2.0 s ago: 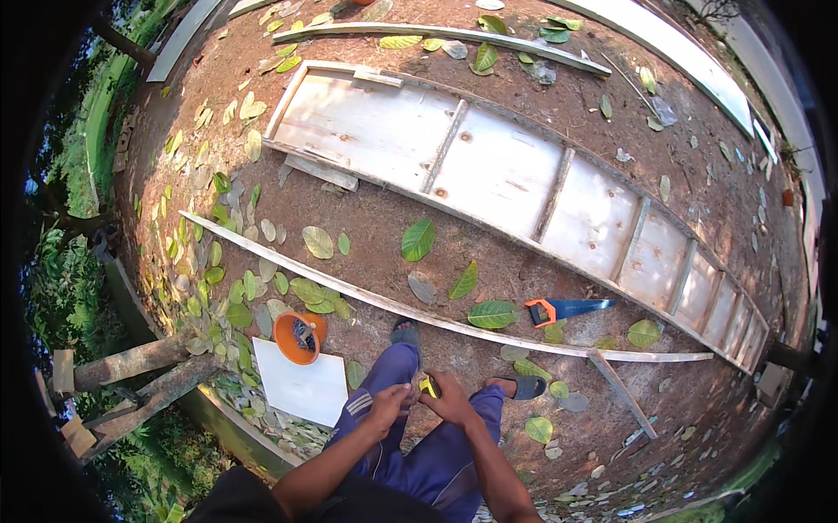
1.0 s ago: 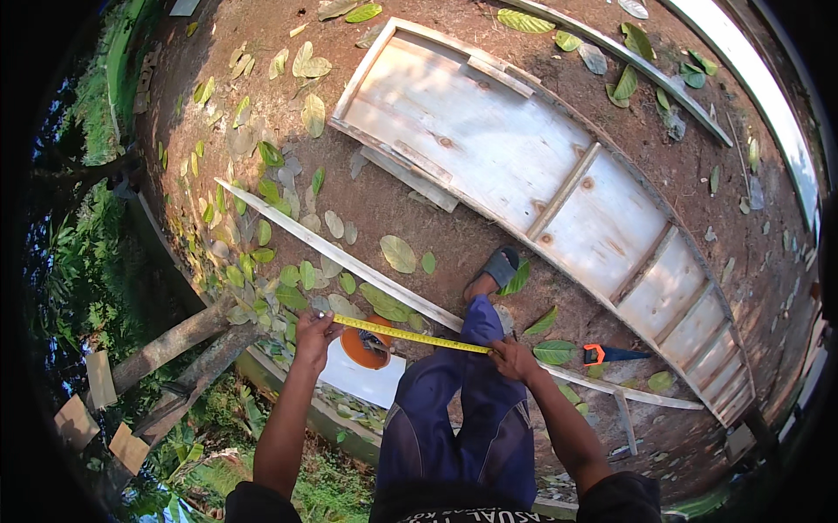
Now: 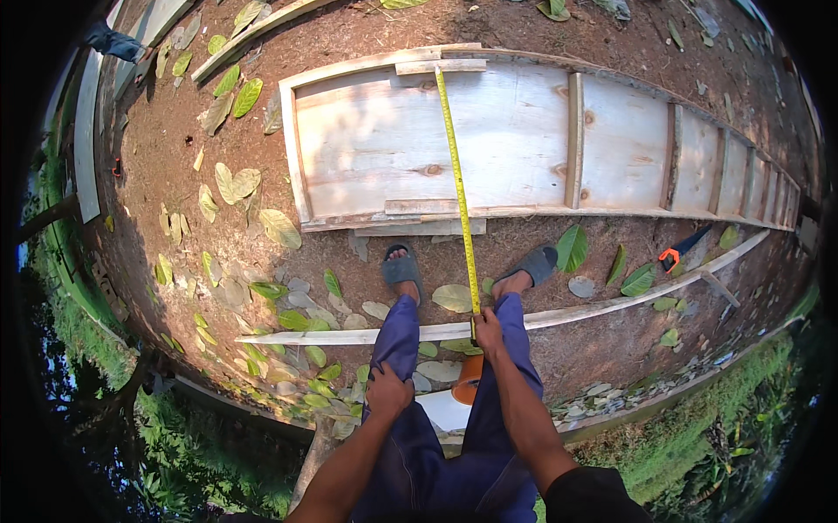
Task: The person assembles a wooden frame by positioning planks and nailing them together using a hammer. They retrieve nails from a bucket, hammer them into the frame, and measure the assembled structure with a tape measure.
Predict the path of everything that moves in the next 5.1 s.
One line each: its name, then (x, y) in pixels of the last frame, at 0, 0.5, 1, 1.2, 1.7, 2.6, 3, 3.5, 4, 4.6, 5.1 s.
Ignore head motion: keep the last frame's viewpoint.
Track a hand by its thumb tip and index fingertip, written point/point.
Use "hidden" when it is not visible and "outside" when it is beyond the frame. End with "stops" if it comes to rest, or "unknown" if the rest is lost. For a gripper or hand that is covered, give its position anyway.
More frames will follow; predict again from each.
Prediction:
yellow tape measure: (460, 196) (448, 196) (444, 194) (445, 192) (440, 194) (431, 177) (431, 167) stops
left hand: (412, 382)/(382, 363) (397, 388)/(371, 367) (394, 387)/(370, 367) stops
right hand: (478, 314)/(477, 314) (447, 299)/(448, 300) (452, 296)/(452, 297) (451, 292)/(452, 295) (444, 288)/(444, 290) (431, 267)/(431, 268) (434, 241)/(434, 243) (436, 243)/(435, 245) (435, 230)/(434, 233) stops

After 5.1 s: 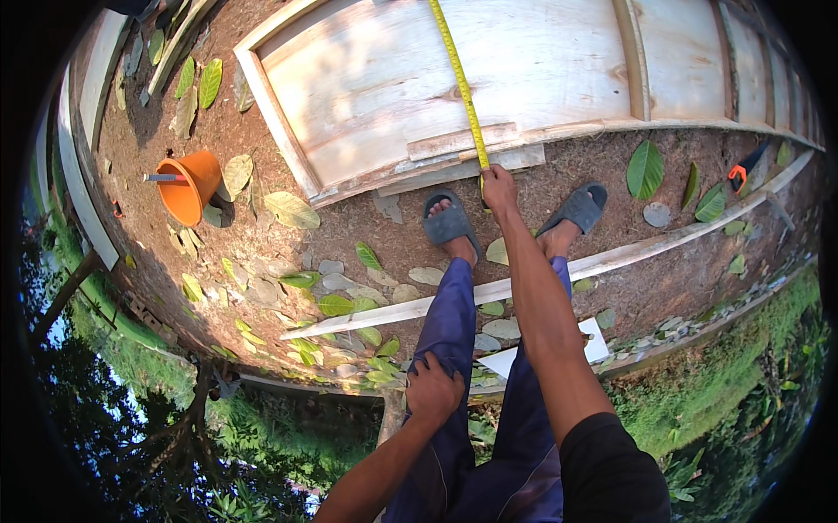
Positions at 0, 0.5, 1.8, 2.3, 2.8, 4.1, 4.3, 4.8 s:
yellow tape measure: (465, 89) (464, 89) (452, 93) (623, 205) (627, 254) (764, 252) (769, 229) (757, 206)
left hand: (458, 376)/(426, 357) (459, 375)/(427, 357) (450, 363)/(416, 346) (482, 326)/(459, 309) (712, 316)/(699, 311) (773, 390)/(764, 389) (795, 356)/(788, 360) (763, 195)/(757, 190)
right hand: (484, 168)/(484, 170) (483, 167)/(483, 170) (492, 190)/(487, 190) (600, 287)/(595, 285) (590, 318)/(587, 318) (760, 312)/(756, 312) (772, 278)/(770, 277) (782, 241)/(782, 240)

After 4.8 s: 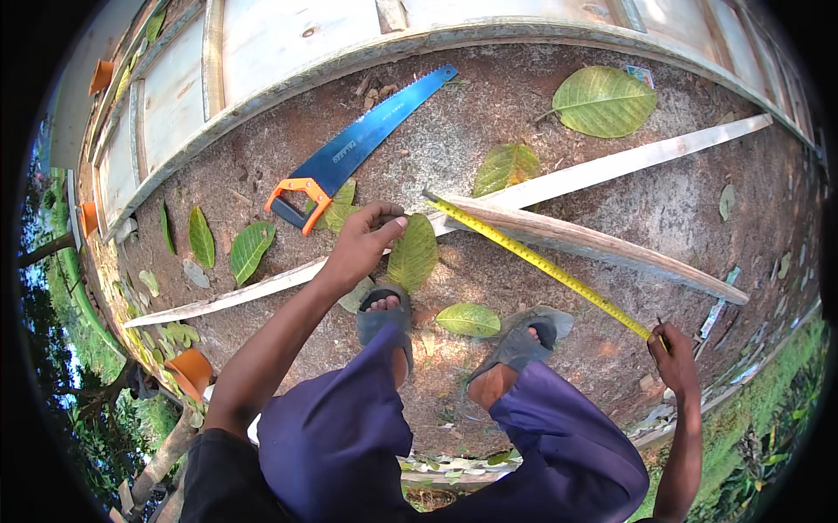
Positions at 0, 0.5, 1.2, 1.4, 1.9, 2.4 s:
yellow tape measure: (547, 265) (562, 253) (475, 192) (427, 178) (422, 178) (424, 185)
short wooden plank: (602, 246) (602, 244) (539, 203) (523, 206) stops
left hand: (404, 219)/(404, 215) (445, 193)/(453, 183) (326, 155)/(328, 137) (272, 159)/(277, 143) (265, 151)/(267, 145) (475, 215)/(476, 207)
right hand: (652, 341)/(656, 341) (662, 324)/(667, 322) (608, 251)/(613, 246) (563, 220)/(566, 214) (557, 215)/(563, 211) (560, 212)/(562, 206)

